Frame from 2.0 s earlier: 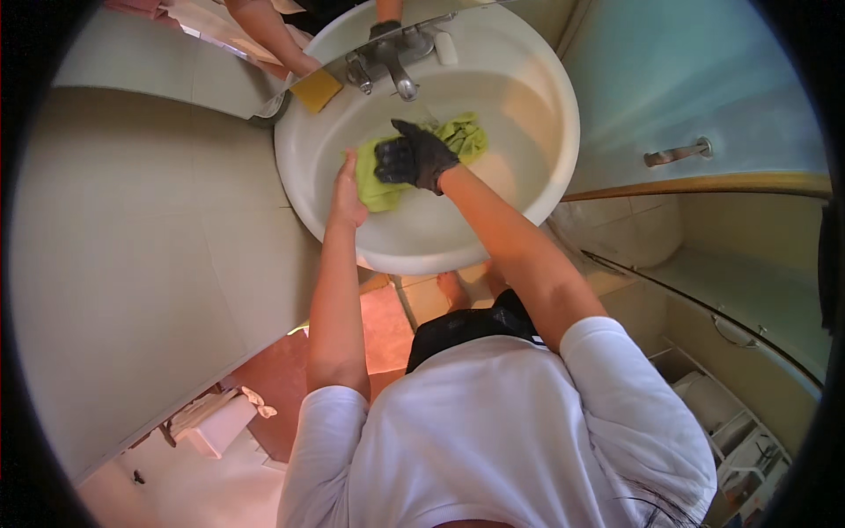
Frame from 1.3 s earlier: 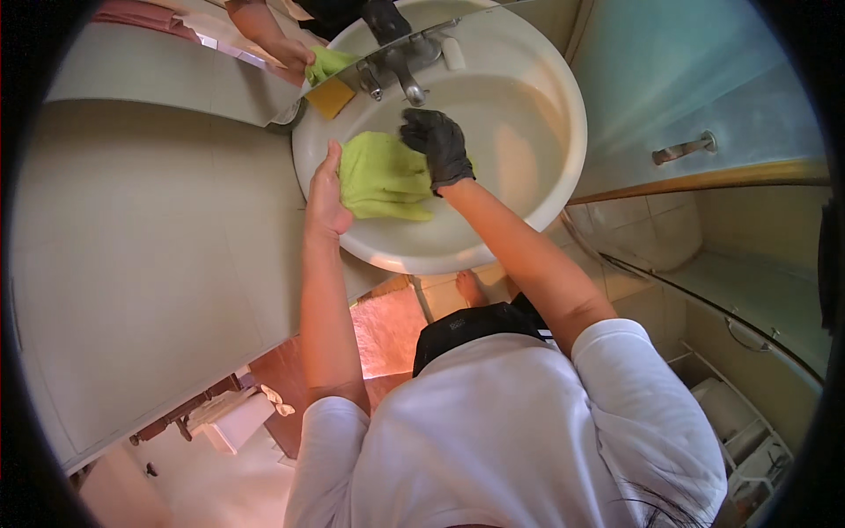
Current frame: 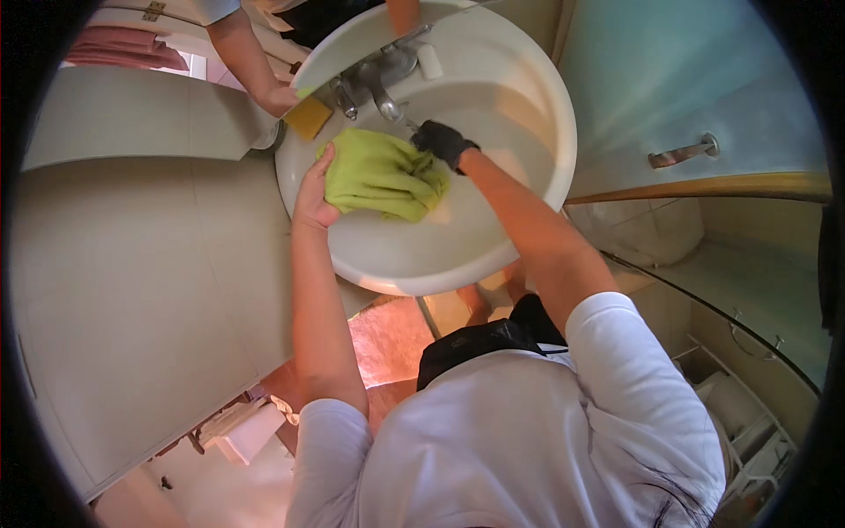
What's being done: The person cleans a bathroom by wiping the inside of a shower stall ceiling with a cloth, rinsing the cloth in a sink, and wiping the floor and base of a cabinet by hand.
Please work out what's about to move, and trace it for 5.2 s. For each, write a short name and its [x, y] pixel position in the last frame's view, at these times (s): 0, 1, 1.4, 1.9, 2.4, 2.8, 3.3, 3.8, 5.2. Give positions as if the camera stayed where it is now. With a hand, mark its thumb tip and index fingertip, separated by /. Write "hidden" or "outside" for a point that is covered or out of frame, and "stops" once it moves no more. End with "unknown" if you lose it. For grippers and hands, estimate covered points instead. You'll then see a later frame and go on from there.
lime green cleaning cloth: [380, 174] [378, 172] [448, 139] [427, 151] [437, 136] [456, 147] [424, 151] [417, 155] [409, 166]
left hand: [333, 146]/[357, 144] [338, 147]/[357, 137] [395, 140]/[394, 144] [355, 133]/[364, 131] [365, 127]/[381, 122] [447, 110]/[471, 113] [390, 123]/[413, 119] [381, 127]/[407, 125] [402, 149]/[389, 133]
right hand: [415, 148]/[415, 140] [410, 165]/[401, 149] [482, 98]/[477, 93] [462, 100]/[460, 93] [478, 99]/[467, 93] [451, 123]/[459, 118] [448, 115]/[444, 104] [424, 130]/[417, 124] [416, 142]/[410, 125]

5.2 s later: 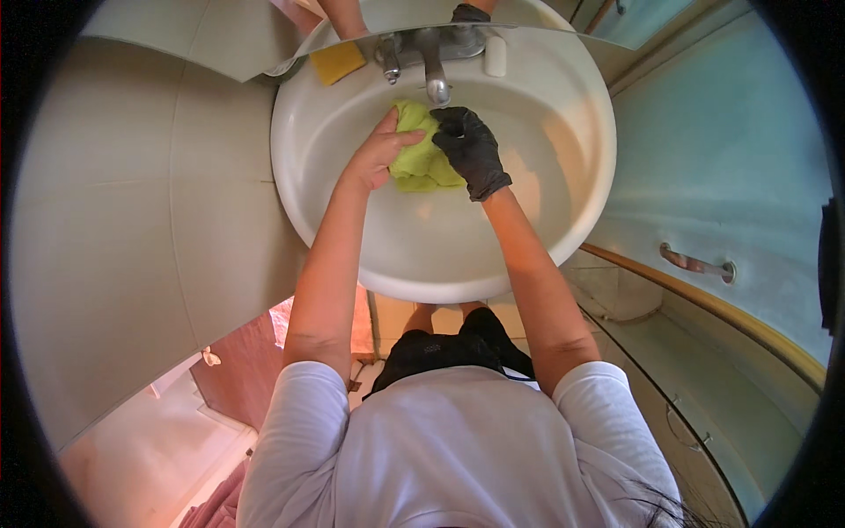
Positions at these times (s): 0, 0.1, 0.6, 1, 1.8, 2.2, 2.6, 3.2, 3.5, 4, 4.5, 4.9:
lime green cleaning cloth: [421, 153] [418, 155] [412, 147] [415, 159] [368, 158] [311, 148] [310, 153] [248, 170] [283, 171] [371, 180] [461, 153] [376, 170]
left hand: [423, 135]/[411, 110] [420, 136]/[408, 111] [376, 124]/[400, 116] [399, 145]/[407, 134] [342, 142]/[351, 128] [291, 83]/[312, 80] [275, 92]/[290, 86] [204, 123]/[226, 104] [262, 111]/[283, 95] [352, 127]/[344, 82] [348, 91]/[343, 85] [195, 106]/[208, 75]
right hand: [439, 132]/[440, 111] [436, 135]/[434, 119] [480, 122]/[478, 108] [441, 133]/[437, 114] [466, 129]/[464, 116] [436, 171]/[423, 155] [487, 167]/[474, 147] [482, 152]/[476, 142] [453, 144]/[453, 124] [437, 110]/[409, 104] [608, 79]/[581, 35] [680, 39]/[660, 9]

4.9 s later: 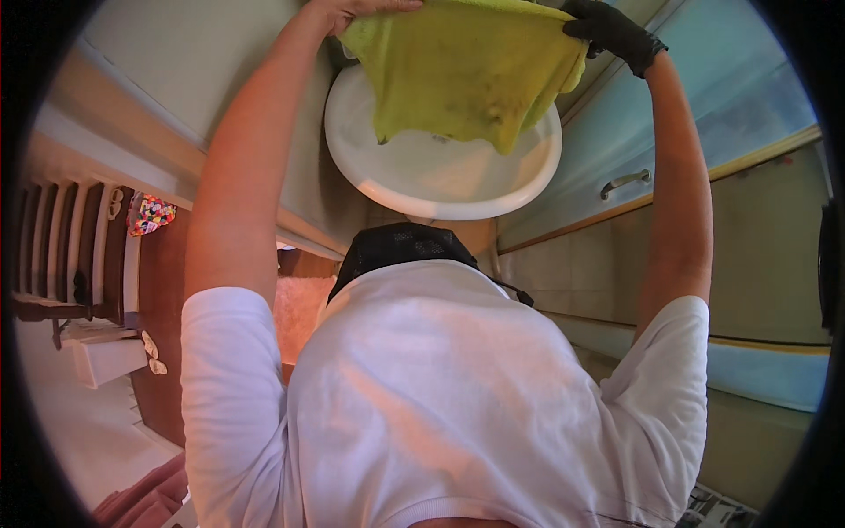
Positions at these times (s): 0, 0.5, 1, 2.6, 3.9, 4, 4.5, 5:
lime green cleaning cloth: [462, 69] [446, 131] [433, 151] [450, 84] [462, 140] [463, 149] [430, 113] [459, 106]
left hand: [419, 8]/[412, 6] [423, 116]/[426, 109] [416, 183]/[427, 175] [492, 34]/[483, 39] [461, 146]/[491, 105] [465, 164]/[500, 118] [392, 109]/[420, 108] [464, 92]/[469, 109]
right hand: [567, 30]/[565, 27] [511, 116]/[501, 106] [467, 178]/[451, 173] [482, 47]/[470, 40] [444, 143]/[448, 130] [437, 138]/[441, 125] [423, 125]/[424, 118] [411, 115]/[413, 113]

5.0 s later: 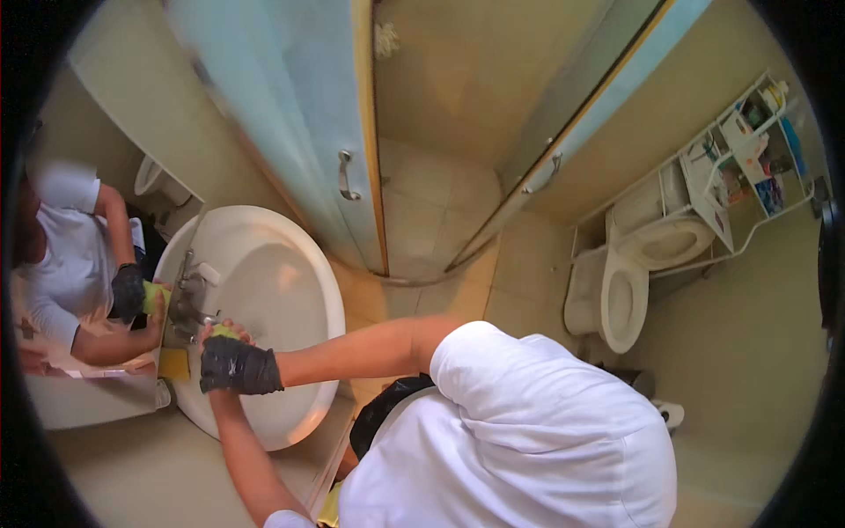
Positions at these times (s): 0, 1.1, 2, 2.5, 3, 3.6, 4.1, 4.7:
lime green cleaning cloth: [224, 334] [247, 324] [256, 374] [239, 421] [267, 473] [279, 422] [411, 300] [304, 470]
left hand: [211, 327]/[229, 326] [222, 322]/[233, 337] [186, 366]/[188, 370] [244, 429]/[241, 429] [372, 471]/[363, 471] [462, 484]/[462, 481] [424, 484]/[419, 482] [496, 424]/[492, 427]
right hand: [229, 384]/[227, 379] [267, 375]/[265, 373] [218, 351]/[213, 360] [234, 419]/[209, 393] [265, 475]/[244, 455] [280, 438]/[257, 432] [399, 306]/[386, 288] [308, 472]/[285, 463]

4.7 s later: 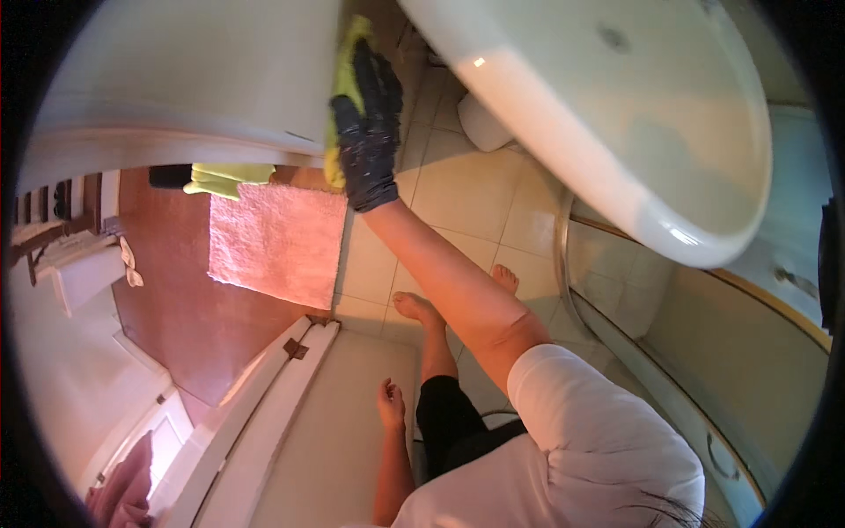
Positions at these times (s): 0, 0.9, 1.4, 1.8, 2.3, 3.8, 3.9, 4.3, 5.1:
lime green cleaning cloth: [343, 99] outside [419, 133] [439, 142] [446, 84] [532, 83] [523, 86] [521, 146] [566, 95]
left hand: [396, 387]/[390, 379] [409, 305]/[406, 297] [457, 295]/[455, 284] [450, 266]/[450, 254] [434, 274]/[432, 261] [435, 306]/[429, 293] [426, 310]/[421, 297] [430, 307]/[424, 293] [440, 307]/[436, 294]
right hand: [337, 107]/[364, 55] [347, 2]/outside [433, 104]/[429, 96] [443, 125]/[448, 118] [452, 66]/[454, 60] [502, 83]/[498, 68] [496, 91]/[494, 78] [505, 158]/[499, 149] [538, 132]/[531, 119]

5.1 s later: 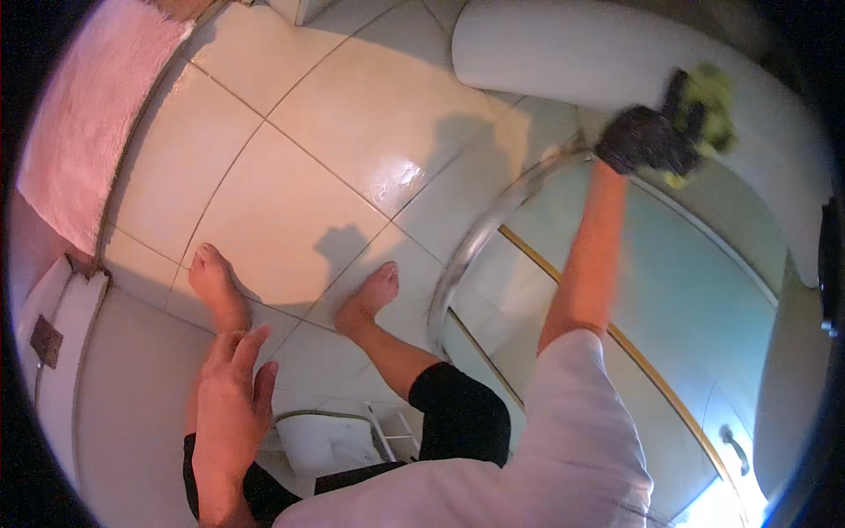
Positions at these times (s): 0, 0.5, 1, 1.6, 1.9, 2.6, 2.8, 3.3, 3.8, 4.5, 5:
lime green cleaning cloth: [704, 116] [537, 121] [775, 249] [578, 116] [464, 86] [405, 395] [675, 303] hidden [699, 482] [731, 347] hidden
left hand: [270, 368]/[264, 333] [295, 367]/[295, 329] [296, 346]/[298, 307] [287, 353]/[286, 309] [290, 368]/[287, 328] [364, 484]/[384, 333] [671, 283]/[654, 239] unknown
right hand: [600, 99]/[607, 78] [546, 140]/[555, 112] [699, 203]/[718, 204] [560, 85]/[579, 74] [454, 63]/[470, 42] [409, 447]/[453, 411] [623, 429]/[671, 359] [572, 442]/[579, 414] [672, 497]/[680, 470] [740, 346]/[737, 329] [776, 306]/[775, 302]

